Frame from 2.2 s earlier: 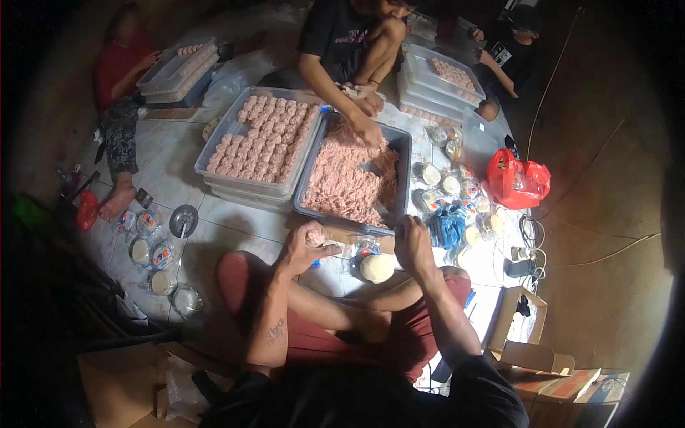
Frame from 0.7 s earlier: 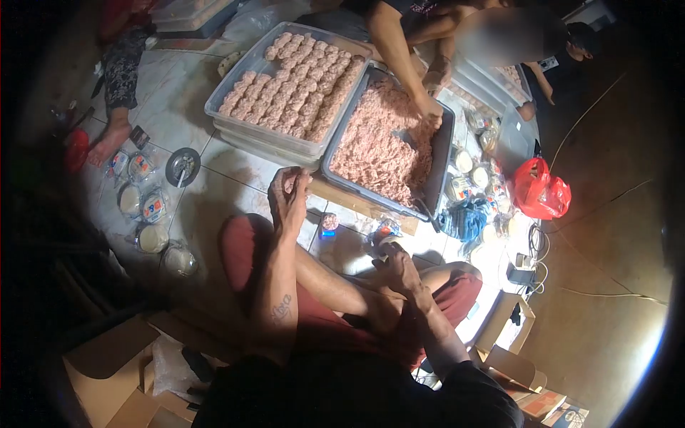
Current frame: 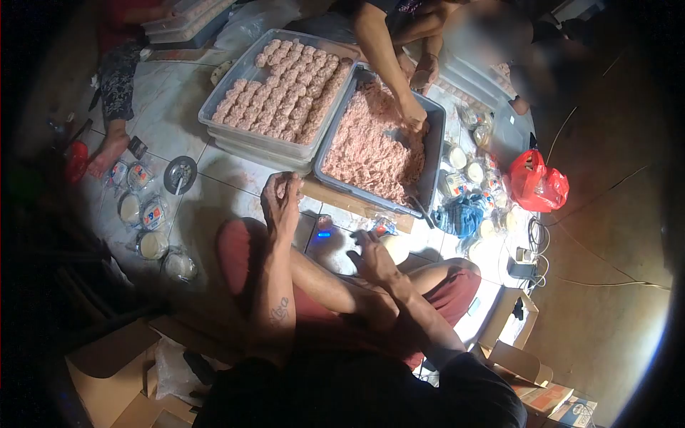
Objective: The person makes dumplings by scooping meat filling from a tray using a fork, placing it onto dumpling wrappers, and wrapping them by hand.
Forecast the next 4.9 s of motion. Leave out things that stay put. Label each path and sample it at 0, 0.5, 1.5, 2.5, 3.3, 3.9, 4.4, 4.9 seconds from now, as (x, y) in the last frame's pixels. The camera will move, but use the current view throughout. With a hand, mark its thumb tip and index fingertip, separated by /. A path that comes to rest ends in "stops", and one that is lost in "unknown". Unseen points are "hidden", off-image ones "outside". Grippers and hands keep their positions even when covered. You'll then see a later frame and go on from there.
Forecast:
metal fork: (423, 212) (423, 212) (423, 212) (425, 199) (424, 145) hidden hidden hidden
meat-filled dumpling: (324, 221) (295, 201) (253, 54) hidden hidden hidden hidden hidden
round dumpling wrapper with filling: hidden hidden hidden (397, 252) (392, 243) (386, 222) (368, 212) (362, 214)
left hand: (294, 173)/(295, 176) (258, 174)/(262, 175) (264, 166)/(266, 168) (384, 256)/(399, 239) (401, 247)/(397, 239) (391, 222)/(390, 218) (368, 194)/(366, 205) (360, 192)/(361, 211)
right hand: (349, 252)/(353, 233) (299, 200)/(296, 193) (260, 55)/(261, 51) (432, 199)/(434, 191) (419, 150)/(422, 147) (416, 147)/(417, 142) (390, 178)/(388, 176) (388, 167)/(391, 167)

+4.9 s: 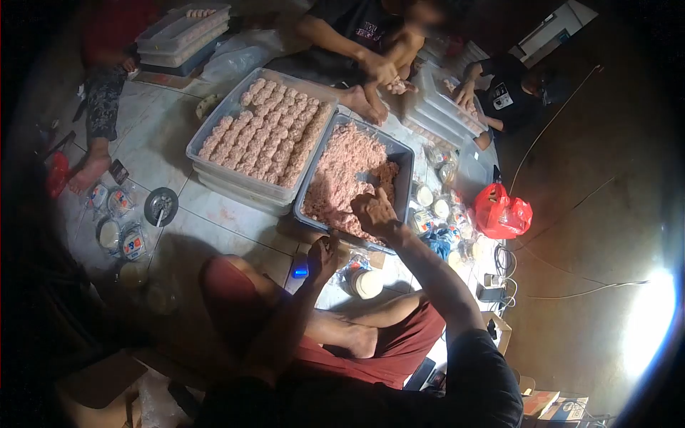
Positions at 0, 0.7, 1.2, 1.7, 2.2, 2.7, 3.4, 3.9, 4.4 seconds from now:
metal fork: hidden (395, 254) (371, 272) (370, 280) (363, 289) (363, 287) (379, 279) (368, 291) (380, 284)
round dumpling wrapper with filling: (338, 253) (376, 248) (354, 258) (344, 265) (339, 274) (346, 271) (369, 296) (359, 269) (359, 266)
left hand: (337, 232)/(336, 249) (345, 220)/(380, 226) (318, 231)/(366, 230) (307, 240)/(356, 234) (304, 249)/(354, 250) (306, 250)/(350, 253) (348, 261)/(366, 259) (385, 285)/(373, 274) (392, 281)/(371, 265)
right hand: (362, 209)/(365, 209) (409, 261)/(408, 257) (383, 288)/(382, 282) (391, 295)/(384, 284) (385, 302)/(377, 289) (385, 305)/(377, 289) (379, 292)/(373, 289) (381, 298)/(373, 297) (391, 294)/(387, 290)

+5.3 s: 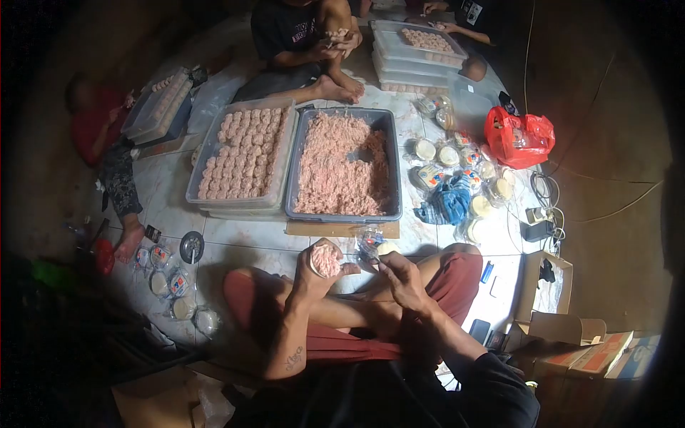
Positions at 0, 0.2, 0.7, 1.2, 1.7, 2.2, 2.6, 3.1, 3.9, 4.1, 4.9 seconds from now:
metal fork: (372, 258) (367, 265) (362, 268) (370, 271) (373, 265) (358, 259) (377, 267) (368, 253) (367, 268) (367, 254) (386, 215)
round dumpling wrapper with filling: (325, 259) (327, 253) (336, 259) (333, 254) (326, 255) (337, 254) (335, 255) (335, 256) (344, 259) (341, 256) (341, 266)
left hand: (358, 260)/(334, 252) (358, 262)/(335, 249) (364, 272)/(348, 249) (362, 271)/(345, 251) (356, 273)/(337, 243) (372, 259)/(347, 250) (360, 275)/(346, 249) (360, 268)/(345, 253) (365, 265)/(353, 248) (363, 264)/(346, 251) (367, 279)/(352, 268)
right hand: (378, 269)/(374, 265) (375, 279)/(365, 279) (368, 282)/(359, 281) (377, 283)/(368, 284) (380, 281)/(373, 281) (366, 278)/(360, 272) (401, 280)/(398, 269) (381, 265)/(377, 259) (391, 273)/(390, 269) (383, 261)/(385, 262) (396, 231)/(397, 225)

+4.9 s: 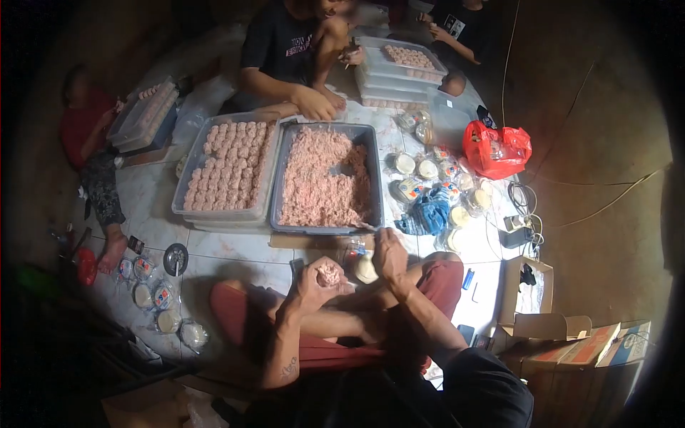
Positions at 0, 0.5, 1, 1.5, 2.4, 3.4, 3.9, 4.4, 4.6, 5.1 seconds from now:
metal fork: (369, 227) (379, 232) (356, 274) (360, 267) (349, 277) (338, 277) (334, 277) (347, 265) (343, 266) (375, 222)
round dumpling wrapper with filling: (329, 275) (322, 270) (330, 275) (322, 268) (317, 272) (319, 271) (317, 270) (308, 270) (310, 267) (298, 259)
left hand: (354, 287)/(339, 277) (348, 279)/(336, 270) (351, 280)/(339, 272) (348, 274)/(334, 265) (341, 277)/(329, 268) (339, 273)/(323, 271) (337, 275)/(323, 268) (334, 283)/(322, 265) (333, 282)/(319, 260) (285, 251)/(305, 244)
right hand: (379, 241)/(380, 235) (392, 248)/(391, 242) (383, 279)/(376, 273) (379, 279)/(379, 280) (370, 284)/(371, 282) (365, 290)/(359, 285) (366, 290)/(363, 286) (374, 288)/(371, 284) (367, 282)/(362, 277) (322, 252)/(323, 230)

